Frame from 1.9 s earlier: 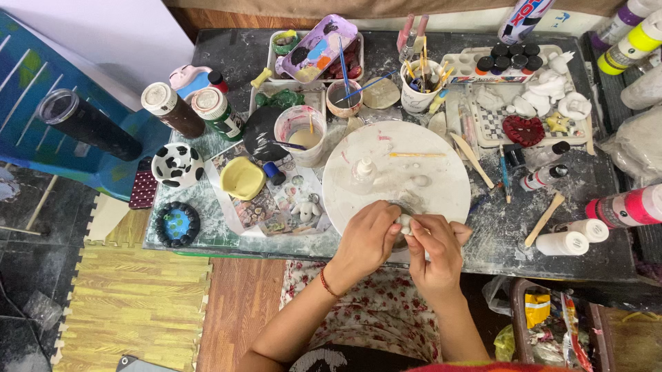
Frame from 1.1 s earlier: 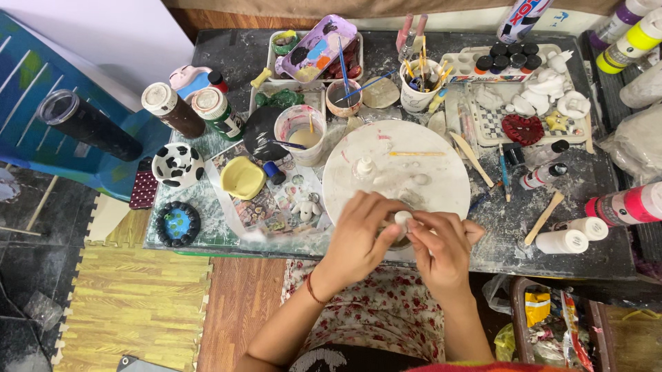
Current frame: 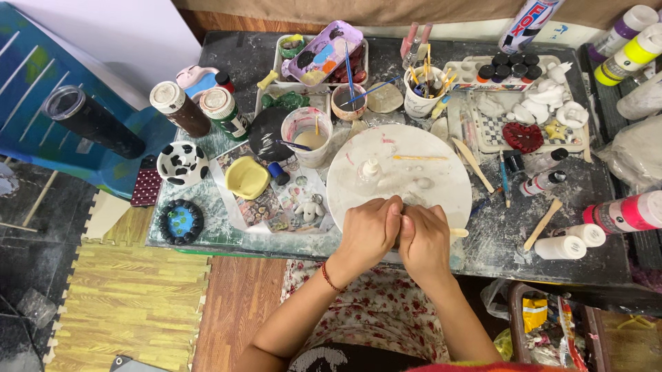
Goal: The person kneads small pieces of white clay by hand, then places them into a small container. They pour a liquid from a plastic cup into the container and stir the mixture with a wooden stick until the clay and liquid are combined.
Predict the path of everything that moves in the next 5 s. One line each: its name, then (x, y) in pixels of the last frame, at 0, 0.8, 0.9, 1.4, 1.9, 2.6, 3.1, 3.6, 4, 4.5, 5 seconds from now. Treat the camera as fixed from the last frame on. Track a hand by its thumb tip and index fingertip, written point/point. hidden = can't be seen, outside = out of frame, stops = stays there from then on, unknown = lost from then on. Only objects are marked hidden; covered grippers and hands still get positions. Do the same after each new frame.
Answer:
small white clay ball: (402, 215) (390, 210) (389, 211) (400, 210) (392, 200) (376, 212) (372, 209) (358, 208) (349, 199) (324, 184) hidden
left hand: (398, 204)/(396, 212) (389, 212)/(391, 202) (388, 213)/(391, 201) (404, 223)/(399, 196) (395, 206)/(394, 191) (378, 216)/(377, 203) (373, 211)/(373, 198) (355, 209)/(354, 196) (346, 202)/(348, 191) (327, 183)/(325, 171) (345, 192)/(347, 174)
right hand: (405, 212)/(404, 225) (395, 226)/(406, 212) (398, 231)/(408, 213) (458, 199)/(463, 189) (415, 169)/(415, 160) (408, 174)/(411, 168) (402, 209)/(403, 200) (396, 156)/(398, 148) (404, 207)/(400, 199) (426, 204)/(416, 181) (413, 223)/(407, 200)

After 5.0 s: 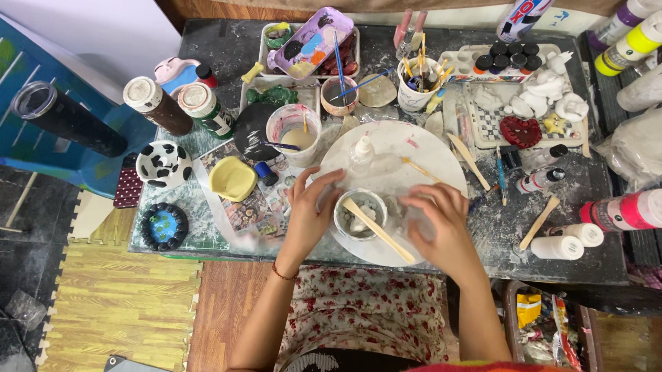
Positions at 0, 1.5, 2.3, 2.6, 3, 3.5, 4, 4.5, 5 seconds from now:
white clay lump: (398, 208) (402, 204) (479, 215) (552, 253) (525, 249) (534, 242) hidden hidden hidden
small clear round container: (360, 215) (375, 235) (430, 265) (510, 273) (510, 244) (525, 245) hidden hidden hidden
flat wooden stirring stick: (380, 231) (392, 261) (450, 295) (538, 296) (555, 258) (580, 258) stops
left hand: (340, 195)/(341, 176) (384, 266)/(365, 203) (432, 306)/(417, 228) (503, 305)/(507, 235) (503, 273)/(498, 214) (537, 240)/(525, 233) (516, 223)/(512, 226) (522, 214)/(515, 216) (513, 218)/(503, 238)
right hand: (410, 227)/(404, 203) (417, 209)/(419, 190) (495, 219)/(483, 200) (580, 256)/(555, 246) (544, 251)/(540, 245) (550, 241)/(547, 241) (537, 220)/(525, 234) (531, 219)/(518, 232) (530, 223)/(514, 239)

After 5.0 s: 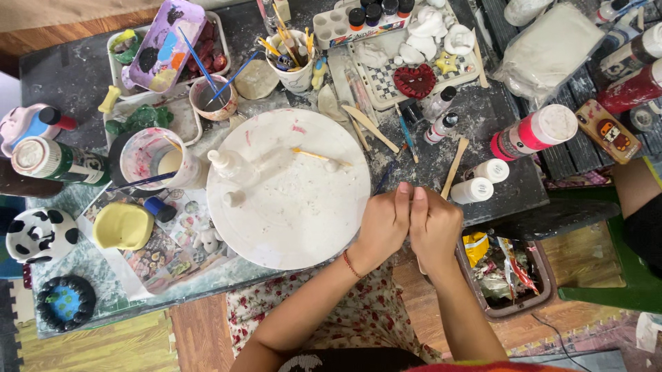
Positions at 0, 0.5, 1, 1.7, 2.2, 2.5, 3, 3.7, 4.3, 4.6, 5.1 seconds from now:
left hand: (406, 187)/(407, 207) (403, 181)/(402, 201) (398, 184)/(394, 192) (399, 184)/(395, 191) (409, 190)/(410, 193) (418, 193)/(416, 193) (417, 198)/(415, 193) (418, 201)/(415, 186) (406, 196)/(401, 204) (400, 202)/(396, 206) (398, 217)/(393, 197)
right hand: (419, 189)/(416, 206) (423, 181)/(414, 193) (418, 189)/(416, 194) (407, 206)/(413, 196) (417, 194)/(419, 198) (429, 187)/(426, 212) (426, 191)/(415, 199) (429, 188)/(423, 199) (414, 191)/(413, 199) (409, 190)/(409, 199) (401, 188)/(408, 197)

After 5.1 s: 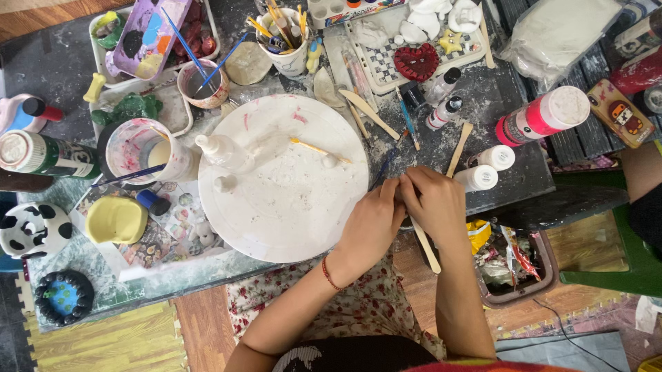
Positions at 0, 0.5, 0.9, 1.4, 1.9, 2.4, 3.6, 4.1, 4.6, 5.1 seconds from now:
flat wooden stirring stick: (425, 244) (422, 238) (447, 194) (413, 166) stops
left hand: (401, 206)/(396, 185) (404, 207)/(398, 190) (405, 204)/(407, 182) (409, 200)/(419, 178) (418, 201)/(419, 200) (413, 189)/(416, 204) (411, 192)/(401, 182) (411, 193)/(407, 188) (420, 195)/(411, 192) (420, 196)/(412, 199)
right hand: (404, 175)/(411, 184) (410, 235)/(429, 219) (452, 213)/(460, 198) (417, 185)/(419, 184) (431, 190)/(425, 196) (428, 189)/(419, 198) (416, 191)/(413, 189) (418, 197)/(417, 187) (420, 192)/(421, 192) (428, 185)/(419, 196)

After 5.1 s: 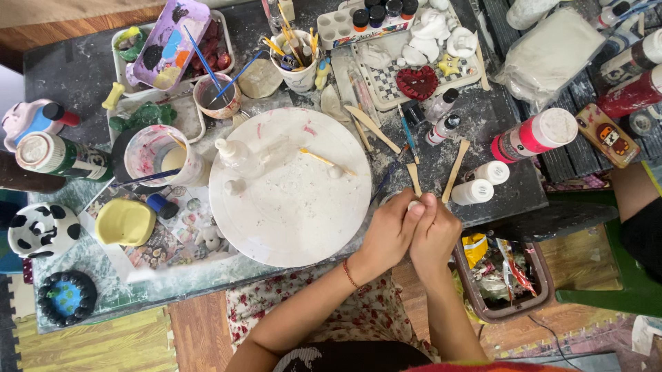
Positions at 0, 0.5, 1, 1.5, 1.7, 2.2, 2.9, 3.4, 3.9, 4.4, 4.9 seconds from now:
left hand: (421, 206)/(414, 209) (424, 201)/(417, 202) (418, 199)/(412, 199) (410, 195)/(404, 200) (422, 201)/(418, 204) (419, 204)/(420, 202) (421, 204)/(418, 213) (420, 202)/(419, 208) (404, 196)/(403, 204) (410, 207)/(413, 206) (417, 207)/(413, 212)
right hand: (429, 196)/(420, 207) (437, 192)/(418, 215) (429, 188)/(414, 203) (427, 203)/(421, 199) (432, 195)/(426, 205) (427, 195)/(434, 211) (433, 198)/(429, 213) (431, 195)/(424, 202) (414, 206)/(416, 208) (419, 200)/(423, 212) (428, 198)/(421, 215)

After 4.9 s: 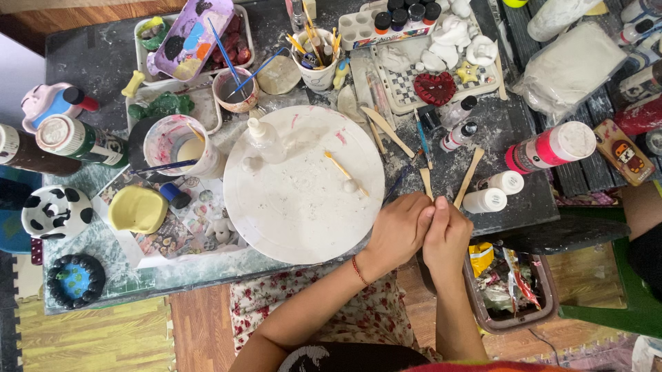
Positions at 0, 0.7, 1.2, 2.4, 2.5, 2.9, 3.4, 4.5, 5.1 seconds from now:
left hand: (432, 207)/(427, 212) (424, 201)/(423, 215) (427, 223)/(425, 208) (432, 205)/(430, 209) (432, 202)/(429, 209) (433, 199)/(430, 210) (437, 197)/(431, 207) (423, 194)/(423, 202) (433, 197)/(431, 202)
right hand: (442, 199)/(433, 216) (438, 201)/(431, 209) (443, 201)/(442, 210) (443, 199)/(432, 202) (444, 197)/(433, 202) (443, 194)/(438, 206) (443, 196)/(435, 203) (432, 197)/(422, 212) (439, 196)/(426, 205)

